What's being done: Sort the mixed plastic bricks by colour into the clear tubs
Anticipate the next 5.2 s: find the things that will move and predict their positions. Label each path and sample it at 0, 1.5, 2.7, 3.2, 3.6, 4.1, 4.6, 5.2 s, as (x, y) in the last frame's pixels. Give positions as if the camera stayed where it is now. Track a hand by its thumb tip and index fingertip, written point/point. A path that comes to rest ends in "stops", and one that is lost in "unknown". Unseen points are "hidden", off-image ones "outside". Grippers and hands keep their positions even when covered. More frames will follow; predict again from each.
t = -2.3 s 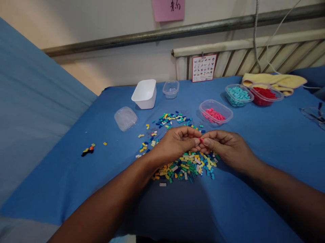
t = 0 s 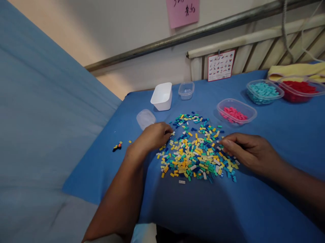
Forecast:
clear tub of pink bricks: (236, 113) (236, 113) (232, 111) (231, 109) (237, 106) (238, 104) (234, 94) (233, 92)
left hand: (169, 135)/(173, 135) (222, 149)/(215, 148) (215, 166)/(217, 142) (211, 158)/(211, 137) (185, 128)/(184, 116) (165, 113)/(174, 113) (160, 108)/(172, 110) (165, 110)/(175, 112)
right hand: (223, 144)/(221, 151) (226, 154)/(225, 153) (240, 124)/(241, 116) (239, 122)/(234, 117) (245, 118)/(241, 114) (243, 116)/(242, 111) (238, 105)/(239, 101) (246, 103)/(248, 95)

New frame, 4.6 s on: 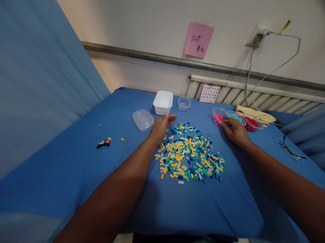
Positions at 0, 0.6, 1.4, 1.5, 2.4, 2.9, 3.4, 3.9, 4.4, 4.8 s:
empty clear plastic tub: (184, 103) (184, 103) (184, 103) (184, 103) (218, 127) (227, 134) (229, 132) (231, 130) (229, 133) (231, 136)
pile of mixed-colour bricks: (189, 153) (189, 152) (191, 154) (191, 155) (190, 152) (192, 151) (193, 148) (195, 145) (195, 151) (188, 147)
left hand: (170, 112)/(176, 117) (174, 115)/(177, 119) (193, 141)/(188, 128) (192, 142)/(188, 128) (182, 120)/(181, 129) (187, 128)/(186, 128) (209, 162)/(204, 142) (222, 174)/(216, 155) (217, 154)/(209, 144) (229, 179)/(228, 163)
right hand: (222, 124)/(222, 122) (228, 124)/(229, 119) (217, 127)/(214, 125) (205, 125)/(202, 121) (229, 144)/(226, 144) (238, 145)/(240, 148) (236, 142)/(232, 137) (234, 137)/(232, 127) (235, 136)/(230, 130) (243, 135)/(237, 130)

